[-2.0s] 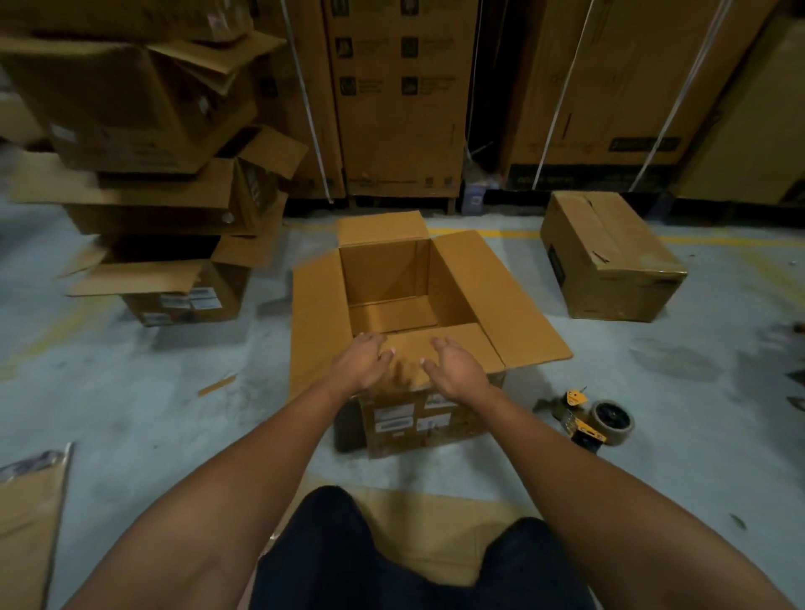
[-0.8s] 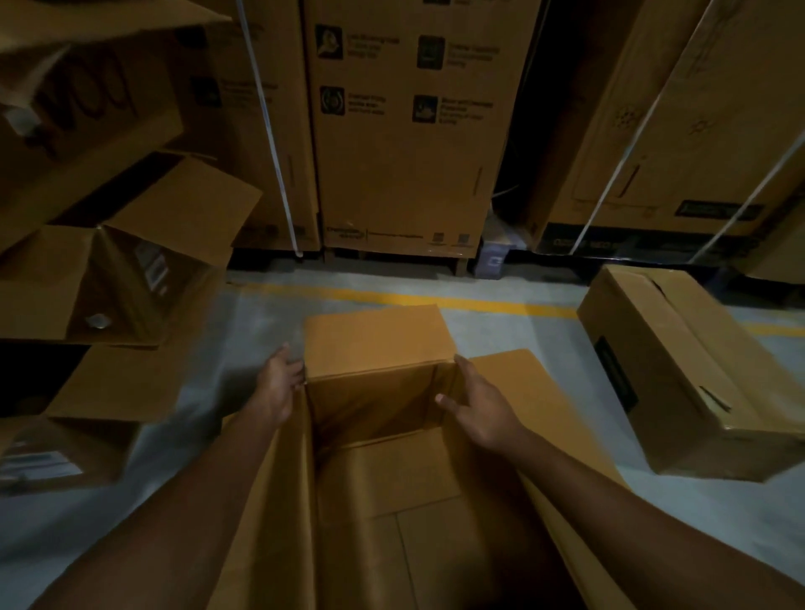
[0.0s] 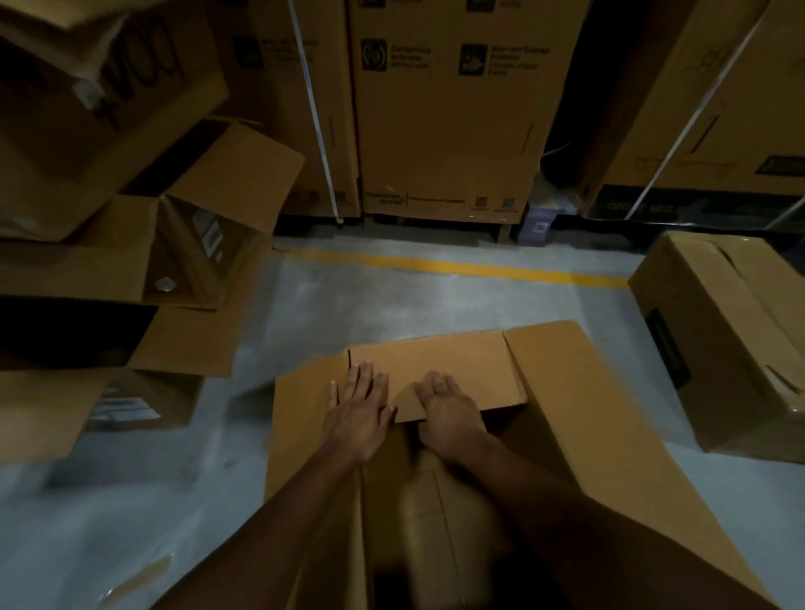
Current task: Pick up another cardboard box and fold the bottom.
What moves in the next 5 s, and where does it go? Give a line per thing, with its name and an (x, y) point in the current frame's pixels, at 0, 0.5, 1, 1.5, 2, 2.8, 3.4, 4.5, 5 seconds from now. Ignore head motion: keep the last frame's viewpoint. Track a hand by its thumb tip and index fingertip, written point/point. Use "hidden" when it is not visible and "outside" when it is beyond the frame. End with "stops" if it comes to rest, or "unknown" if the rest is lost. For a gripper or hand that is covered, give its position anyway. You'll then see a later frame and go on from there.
large brown cardboard box: (459, 484) (472, 543) outside outside (527, 590) (542, 587) outside (498, 599) outside
left hand: (392, 400)/(382, 367) (292, 478)/(266, 495) (334, 522)/(364, 530) outside/(424, 587) outside/(448, 565) outside/(643, 600) outside/(598, 608) outside outside
right hand: (422, 419)/(417, 373) (367, 506)/(354, 447) (373, 593)/(360, 606) outside outside/(486, 578) outside outside outside outside

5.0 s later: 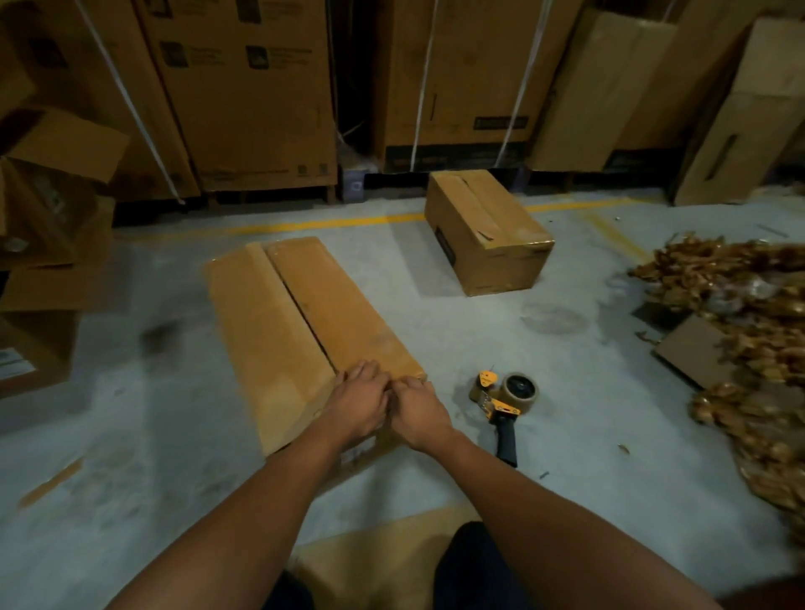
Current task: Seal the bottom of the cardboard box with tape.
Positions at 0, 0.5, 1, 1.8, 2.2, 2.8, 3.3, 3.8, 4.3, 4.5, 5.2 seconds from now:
large brown cardboard box: (312, 350) (317, 333) (324, 338) (311, 355) (308, 341) (322, 343) (374, 366) (385, 380) stops
yellow and black tape dispenser gun: (504, 405) (510, 392) (504, 400) (383, 292) (311, 280) (318, 278) (337, 305) (304, 337) (282, 344) (276, 360) (228, 320)
left hand: (387, 389)/(388, 379) (455, 366)/(444, 363) (416, 350)/(408, 354) (301, 325)/(290, 314) (263, 300)/(241, 290) (253, 286)/(217, 273) (276, 372)/(207, 374) (233, 391)/(281, 404) (243, 419)/(255, 408) (217, 410)/(228, 397) (184, 362)/(199, 360)
right hand: (392, 406)/(392, 391) (504, 417)/(502, 423) (487, 433)/(495, 437) (358, 333)/(363, 333) (296, 322)/(304, 316) (319, 324)/(324, 318) (367, 349)/(372, 336) (341, 390)/(350, 366) (332, 389)/(341, 376) (338, 403)/(333, 381) (269, 348)/(282, 349)

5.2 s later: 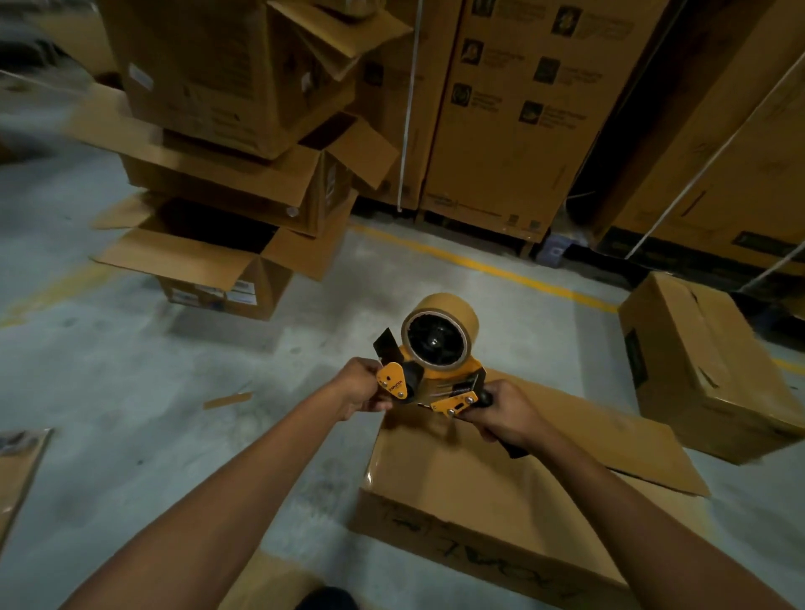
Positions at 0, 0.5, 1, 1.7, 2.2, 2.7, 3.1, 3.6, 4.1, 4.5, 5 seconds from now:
yellow and black tape dispenser gun: (435, 365) (428, 368) (431, 382) (415, 389) (412, 388) (456, 404) (453, 404) (504, 417) (519, 426) (518, 426) (565, 441)
left hand: (377, 379)/(391, 384) (365, 385)/(373, 385) (370, 390)/(372, 395) (372, 415)/(368, 398) (394, 429)/(400, 419) (393, 427)/(387, 393) (424, 436)/(417, 416) (432, 438)/(423, 397) (451, 436)/(434, 397) (497, 460)/(479, 423) (542, 530)/(521, 449)
right hand: (459, 413)/(470, 420) (441, 402)/(446, 410) (448, 417)/(450, 418) (439, 417)/(443, 420) (436, 425)/(447, 425) (482, 442)/(488, 444) (479, 442)/(488, 443) (535, 458)/(549, 462) (550, 466)/(564, 470) (553, 467)/(561, 464) (596, 483)/(612, 478)

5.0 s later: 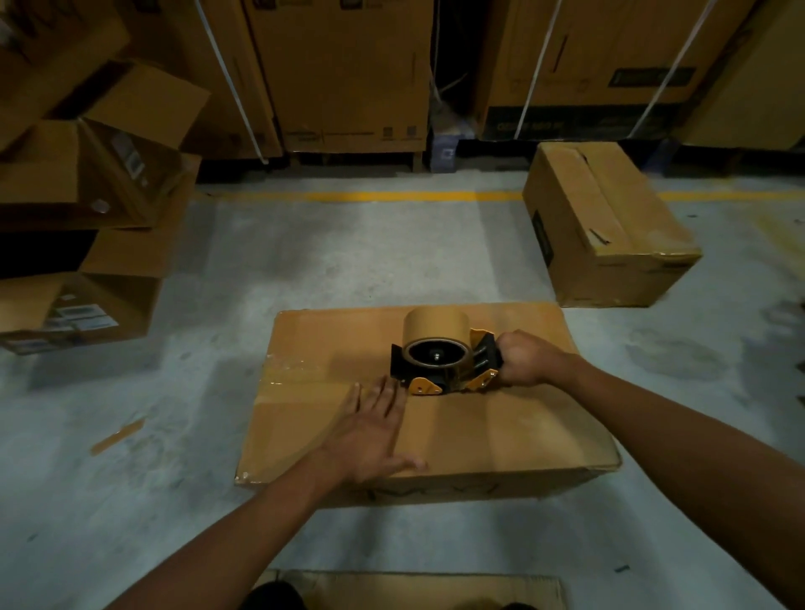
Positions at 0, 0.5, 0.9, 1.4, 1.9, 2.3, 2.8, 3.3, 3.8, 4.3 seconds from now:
large brown cardboard box: (425, 402) (369, 392) (348, 392) (353, 388) stops
yellow and black tape dispenser gun: (443, 357) (386, 350) (366, 345) (416, 352) (430, 352) (467, 358) (489, 359) (544, 365) (535, 371) (533, 380)
left hand: (426, 455)/(401, 381) (346, 473)/(351, 370) (329, 391)/(332, 362) (333, 392)/(333, 355) (408, 395)/(402, 376) (407, 397)/(398, 359) (479, 434)/(445, 376) (485, 433)/(446, 371) (522, 439)/(486, 382) (499, 451)/(481, 388)
right hand: (480, 387)/(492, 377) (421, 381)/(433, 369) (404, 371)/(417, 362) (455, 379)/(466, 372) (473, 378)/(483, 373) (517, 378)/(524, 369) (544, 381)/(550, 375) (597, 394)/(604, 385) (586, 399)/(595, 393) (571, 422)/(582, 423)

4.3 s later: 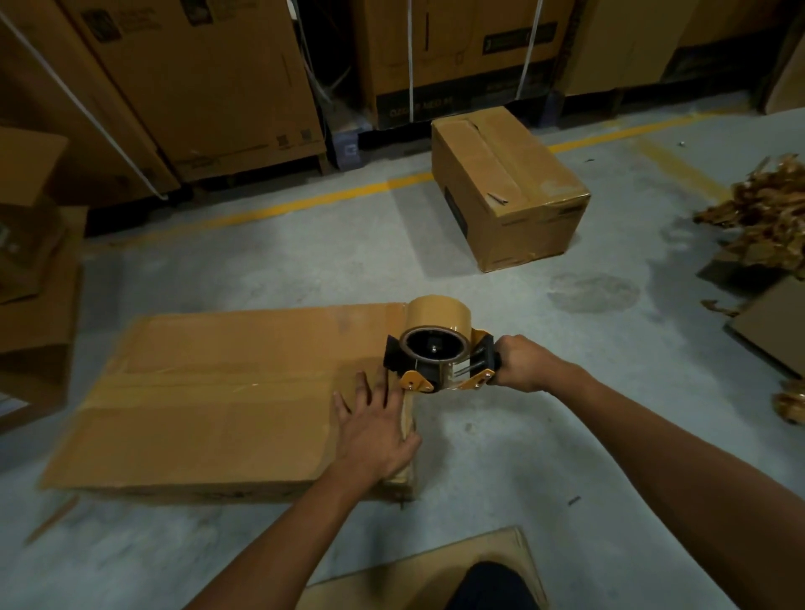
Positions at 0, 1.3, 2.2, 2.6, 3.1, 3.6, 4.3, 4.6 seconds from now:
large brown cardboard box: (245, 400) (245, 400) (245, 400) (245, 400) (245, 400) (245, 400) (289, 398) (301, 423)
yellow and black tape dispenser gun: (441, 350) (446, 341) (446, 342) (476, 328) (467, 357) (527, 414) (496, 379) (512, 392)
left hand: (421, 425)/(395, 370) (421, 415)/(403, 356) (421, 416)/(403, 359) (422, 420)/(403, 361) (424, 420)/(402, 364) (413, 411)/(399, 360) (440, 372)/(427, 388) (446, 364)/(428, 378)
right hand: (483, 380)/(492, 377) (490, 371)/(494, 369) (488, 368)/(492, 369) (500, 374)/(507, 376) (506, 386)/(518, 385) (582, 414)/(580, 408) (489, 417)/(491, 415) (503, 419)/(513, 431)

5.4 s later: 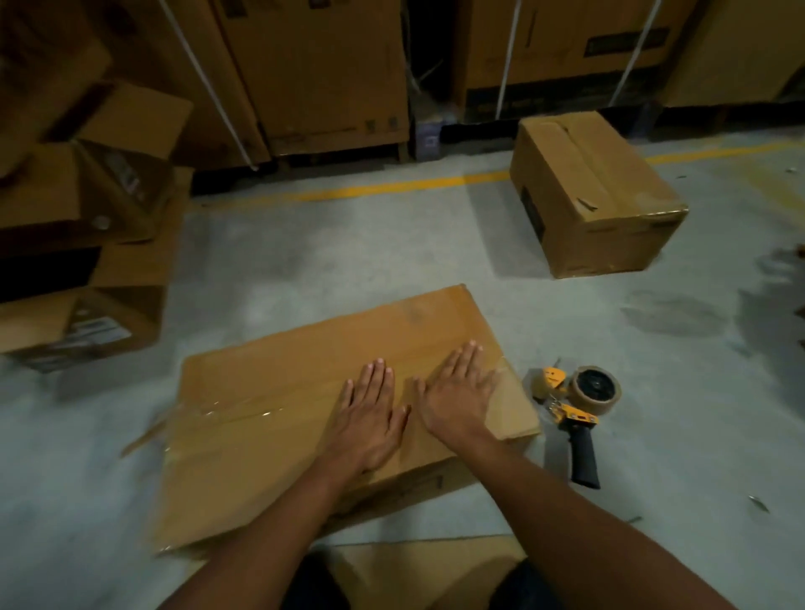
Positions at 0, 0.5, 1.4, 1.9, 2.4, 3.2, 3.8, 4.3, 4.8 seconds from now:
large brown cardboard box: (346, 415) (370, 404) (420, 350) (475, 311) (452, 322) (449, 327) (449, 327) (456, 335) (456, 345)
yellow and black tape dispenser gun: (577, 410) (577, 410) (577, 410) (577, 410) (577, 410) (662, 354) (738, 362) (712, 328) (594, 269)
left hand: (402, 403)/(388, 365) (252, 436)/(229, 402) (283, 372)/(245, 360) (433, 368)/(402, 326) (574, 312)/(571, 286) (582, 318)/(579, 289) (574, 354)/(582, 297) (556, 324)/(539, 297) (441, 298)/(436, 276)
right hand: (421, 376)/(459, 349) (330, 408)/(377, 377) (329, 380)/(345, 347) (467, 343)/(474, 333) (590, 382)/(587, 382) (602, 370)/(608, 369) (669, 382)/(682, 380) (624, 339)/(634, 343) (530, 310)/(534, 313)

